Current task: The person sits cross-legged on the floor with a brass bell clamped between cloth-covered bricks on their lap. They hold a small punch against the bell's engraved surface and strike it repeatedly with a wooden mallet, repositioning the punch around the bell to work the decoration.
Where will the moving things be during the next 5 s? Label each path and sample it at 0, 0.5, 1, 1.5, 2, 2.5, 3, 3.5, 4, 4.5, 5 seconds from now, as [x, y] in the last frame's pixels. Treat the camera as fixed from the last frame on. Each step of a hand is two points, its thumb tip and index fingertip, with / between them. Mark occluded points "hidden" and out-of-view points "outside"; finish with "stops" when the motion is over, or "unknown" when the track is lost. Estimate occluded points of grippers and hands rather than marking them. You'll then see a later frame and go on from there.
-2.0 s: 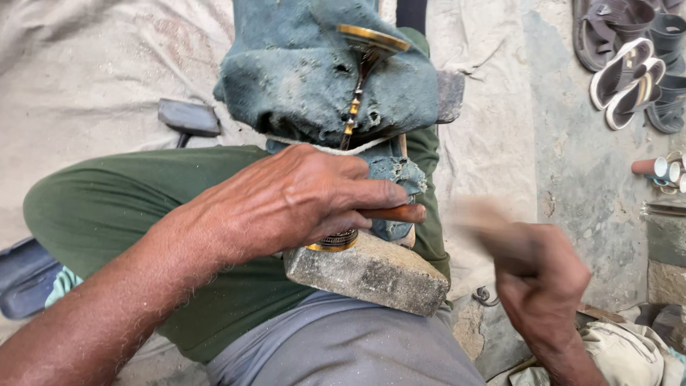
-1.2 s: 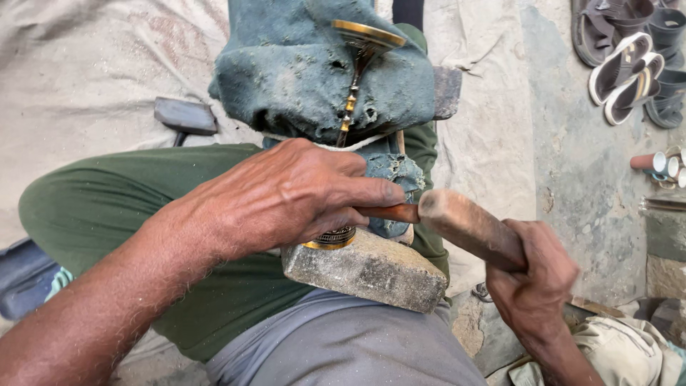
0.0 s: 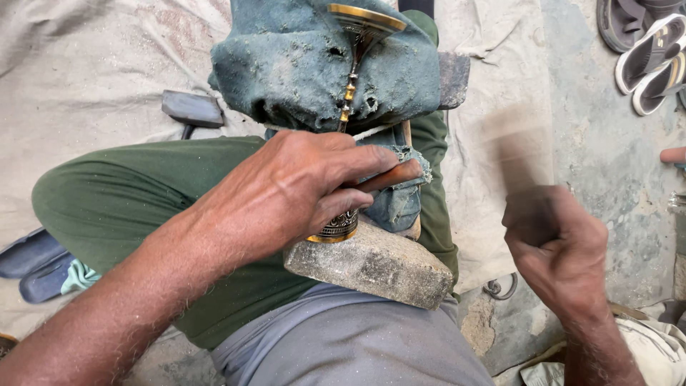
wooden mallet: [521, 180] [481, 202] [505, 173] [483, 185] [529, 188] [608, 234] [493, 208] [493, 204] [494, 196] [497, 185] [504, 185]
small brown-handled punch: [382, 179] [384, 193] [354, 189] [365, 186] [364, 194] [297, 191] [292, 179] [220, 179] [273, 179] [219, 175] [244, 192]
engraved brass bell-shaped goblet: [343, 131] [343, 131] [343, 131] [343, 131] [343, 131] [343, 131] [337, 136] [313, 142] [304, 141] [295, 136] [304, 137]
left hand: [368, 209]/[409, 166] [369, 218]/[406, 180] [354, 210]/[365, 167] [356, 211]/[375, 166] [356, 218]/[387, 176] [315, 206]/[310, 169] [343, 231]/[293, 161] [263, 202]/[237, 156] [315, 224]/[277, 161] [233, 193]/[220, 164] [262, 201]/[262, 183]
right hand: [511, 220]/[515, 202] [500, 220]/[509, 206] [530, 206]/[540, 178] [525, 193]/[536, 176] [536, 206]/[547, 187] [489, 216]/[519, 199] [402, 203]/[423, 194] [399, 205]/[421, 193] [400, 205]/[422, 192] [402, 199]/[425, 188] [404, 199]/[427, 188]

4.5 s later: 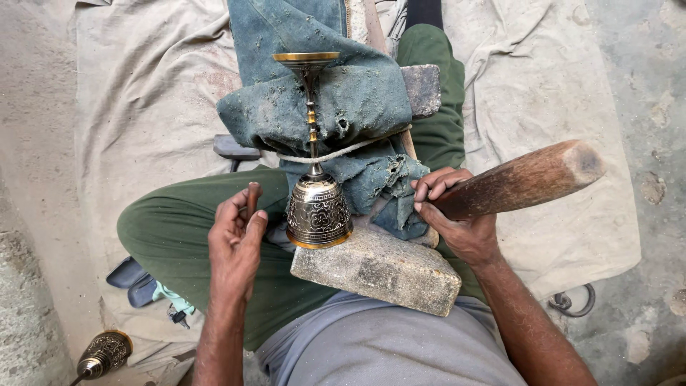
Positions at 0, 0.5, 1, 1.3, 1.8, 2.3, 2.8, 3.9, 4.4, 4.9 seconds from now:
wooden mallet: [514, 182] [522, 182] [527, 186] [530, 188] [549, 181] [490, 197] [453, 226] [496, 201] [463, 210] [455, 218]
small brown-handled punch: [252, 199] [267, 212] [272, 215] [244, 223] [328, 206] [365, 209] [374, 214] stops
left hand: [263, 213]/[254, 189] [282, 218]/[284, 202] [323, 238]/[287, 212] [262, 238]/[256, 216] [341, 223]/[341, 186] [364, 231]/[376, 195] [363, 234]/[384, 202] [368, 227]/[385, 195] [370, 225]/[382, 197] [373, 224]/[384, 199]
right hand: [416, 206]/[435, 193] [419, 206]/[437, 193] [419, 209]/[438, 195] [419, 210]/[438, 196] [436, 203]/[453, 189] [464, 261]/[472, 238] [471, 249]/[475, 231] [480, 241]/[483, 218] [470, 239]/[474, 221] [469, 247]/[471, 228]

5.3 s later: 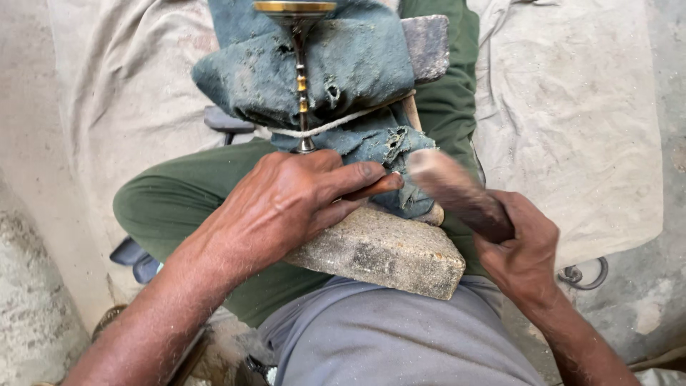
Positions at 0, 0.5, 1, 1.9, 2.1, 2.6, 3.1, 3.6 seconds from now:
wooden mallet: [459, 196] [511, 188] [461, 197] [505, 240] [509, 242] [599, 93] outside [461, 32]
small brown-handled punch: [373, 188] [370, 189] [369, 192] [246, 162] [235, 170] [291, 132] [305, 112] [314, 116]
speckled grey-beige brick: [377, 253] [377, 253] [377, 253] [379, 245] [382, 243] [361, 250] stops
left hand: [361, 206]/[387, 171] [358, 210]/[389, 178] [356, 213]/[389, 180] [249, 164]/[260, 156] [256, 163]/[242, 145] [308, 157]/[298, 118] [324, 150]/[299, 89] [331, 154]/[309, 90]
right hand: [477, 227]/[481, 200] [484, 221]/[491, 198] [479, 219]/[491, 202] [453, 284]/[461, 253] [463, 272]/[469, 250] [529, 192]/[555, 122] [529, 141]/[555, 44] [531, 113]/outside

